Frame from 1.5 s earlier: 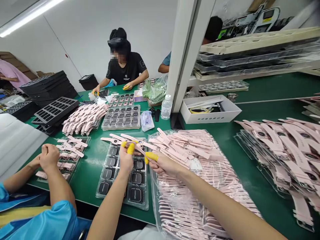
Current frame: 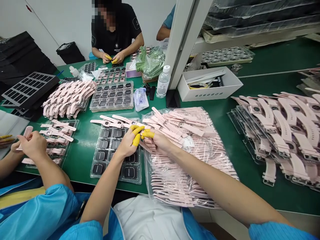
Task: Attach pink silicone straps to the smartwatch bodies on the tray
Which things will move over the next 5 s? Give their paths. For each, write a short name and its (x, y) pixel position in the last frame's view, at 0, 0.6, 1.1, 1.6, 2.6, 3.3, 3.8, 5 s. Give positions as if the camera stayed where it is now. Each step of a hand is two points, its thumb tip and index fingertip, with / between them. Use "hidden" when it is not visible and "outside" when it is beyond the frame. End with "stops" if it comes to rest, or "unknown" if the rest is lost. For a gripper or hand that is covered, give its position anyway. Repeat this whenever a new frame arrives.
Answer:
smartwatch with pink strap: (139, 133) (139, 134) (139, 135) (138, 132) (131, 132) (131, 132) (131, 132) hidden
square smartwatch body: hidden hidden hidden hidden hidden hidden (117, 128) (138, 132)
pink silicone strap: hidden hidden hidden hidden hidden (156, 112) (159, 112) (147, 138)
left hand: (139, 136)/(145, 127) (140, 137)/(145, 128) (140, 137)/(145, 131) (137, 135)/(141, 124) (120, 128)/(122, 126) (118, 135)/(118, 133) (119, 130)/(119, 130) (136, 135)/(143, 127)
right hand: (141, 135)/(145, 136) (140, 135)/(143, 137) (141, 138)/(145, 138) (139, 134)/(144, 137) (145, 131)/(146, 131) (147, 124)/(146, 125) (154, 117)/(154, 117) (140, 133)/(143, 135)

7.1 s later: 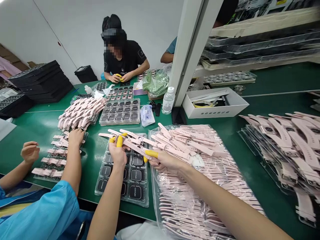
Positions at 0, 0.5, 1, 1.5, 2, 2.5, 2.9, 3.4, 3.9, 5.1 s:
square smartwatch body: (119, 139) (134, 142) (146, 148) (145, 147) (147, 149) (148, 150) (143, 148) (118, 144) (126, 146) (126, 146)
pink silicone strap: (134, 147) (147, 155) (152, 163) (151, 162) (152, 163) (151, 164) (131, 145) (125, 158) hidden hidden
pink silicone strap: (154, 160) (149, 142) (153, 149) (153, 148) (155, 152) (156, 152) (152, 151) hidden hidden hidden
left hand: (122, 136)/(119, 138) (137, 139)/(136, 137) (142, 151)/(151, 142) (142, 149)/(150, 141) (146, 150)/(152, 143) (148, 152)/(153, 146) (134, 145)/(138, 137) (114, 147)/(120, 147) (120, 143)/(120, 143) (124, 139)/(121, 136)
right hand: (143, 153)/(147, 161) (147, 147)/(151, 150) (146, 151)/(150, 154) (145, 150)/(149, 152) (149, 148)/(151, 151) (148, 149)/(151, 152) (148, 149)/(154, 154) (156, 143)/(157, 141) (155, 144)/(158, 141) (159, 140)/(158, 132)

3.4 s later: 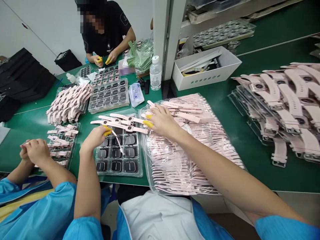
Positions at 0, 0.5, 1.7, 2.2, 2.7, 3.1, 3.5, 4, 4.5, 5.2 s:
square smartwatch body: (107, 130) (116, 131) stops
square smartwatch body: hidden hidden (105, 122) (135, 124) (136, 124) (136, 123) (137, 125) stops
pink silicone strap: hidden (146, 117) (146, 112) (141, 127) (142, 128) (142, 126) (143, 130) stops
left hand: (105, 133)/(111, 132) (111, 129)/(111, 129) (111, 123)/(108, 121) (136, 126)/(140, 119) (136, 126)/(141, 119) (135, 126)/(140, 118) (134, 128)/(140, 119) (134, 130)/(142, 120) (136, 128)/(143, 119) (140, 128)/(144, 125)
right hand: (144, 122)/(146, 120) (144, 123)/(147, 120) (142, 117)/(142, 110) (136, 124)/(140, 118) (137, 122)/(139, 117) (137, 121)/(139, 117) (135, 123)/(140, 124) (135, 124)/(140, 129) (137, 122)/(141, 128) (137, 122)/(142, 122)

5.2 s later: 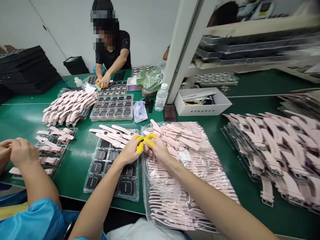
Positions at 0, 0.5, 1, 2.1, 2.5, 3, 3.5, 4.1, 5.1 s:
square smartwatch body: (142, 143) (140, 141) (139, 140) (118, 133) (141, 141) (141, 141) (141, 141) (133, 143) hidden
pink silicone strap: (149, 147) (148, 147) (147, 144) (132, 145) (145, 154) (146, 153) (145, 158) (123, 142) hidden
pink silicone strap: hidden hidden hidden (141, 138) (148, 143) (149, 144) (149, 144) (142, 145) hidden
left hand: (143, 145)/(148, 142) (141, 141)/(146, 139) (141, 139)/(145, 143) (122, 127)/(119, 129) (139, 145)/(148, 136) (141, 143)/(148, 134) (142, 143)/(148, 137) (124, 140)/(128, 131) (99, 138)/(98, 138)
right hand: (144, 138)/(147, 139) (145, 136)/(146, 137) (142, 135)/(144, 137) (143, 138)/(147, 143) (140, 144)/(144, 147) (143, 141)/(148, 146) (142, 142)/(146, 145) (143, 146)/(147, 151) (172, 129)/(173, 129)

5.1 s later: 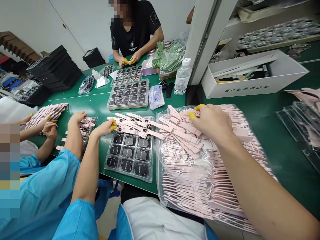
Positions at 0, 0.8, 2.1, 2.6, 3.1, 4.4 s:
square smartwatch body: hidden (141, 143) (151, 123) (155, 127) (153, 126) (155, 128)
pink silicone strap: (193, 113) (195, 109) (154, 135) (159, 136) stops
left hand: (115, 125)/(114, 125) (143, 146)/(144, 143) (149, 130)/(155, 120) (151, 129)/(160, 121) (150, 129)/(160, 122) (153, 131)/(161, 124)
right hand: (193, 113)/(195, 114) (205, 94)/(204, 98) (151, 137)/(153, 135) (152, 131)/(156, 133) (153, 128)/(157, 132) (152, 126)/(161, 139)

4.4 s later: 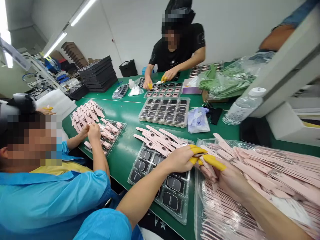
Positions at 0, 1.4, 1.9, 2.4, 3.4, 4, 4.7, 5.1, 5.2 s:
square smartwatch body: (198, 155) (196, 153) (196, 151) (195, 154) (197, 154) (197, 156) (158, 130) (190, 146) (193, 147)
pink silicone strap: (207, 168) (208, 164) (213, 164) (209, 167) (209, 166) (209, 168) (174, 137) (199, 168) (200, 170)
pink silicone strap: hidden hidden hidden hidden hidden hidden (200, 162) (217, 163) (218, 165)
left hand: (194, 158)/(206, 152) (194, 156)/(206, 150) (193, 153)/(203, 147) (191, 155)/(205, 151) (195, 154)/(204, 149) (197, 159)/(205, 156) (168, 126)/(163, 128) (200, 150)/(198, 143) (199, 153)/(202, 145)
right hand: (202, 154)/(209, 172) (208, 149)/(207, 157) (209, 149)/(207, 156) (201, 160)/(201, 160) (202, 156)/(203, 158) (200, 157)/(202, 161) (199, 155)/(197, 167) (213, 153)/(213, 162) (208, 156)/(209, 162)

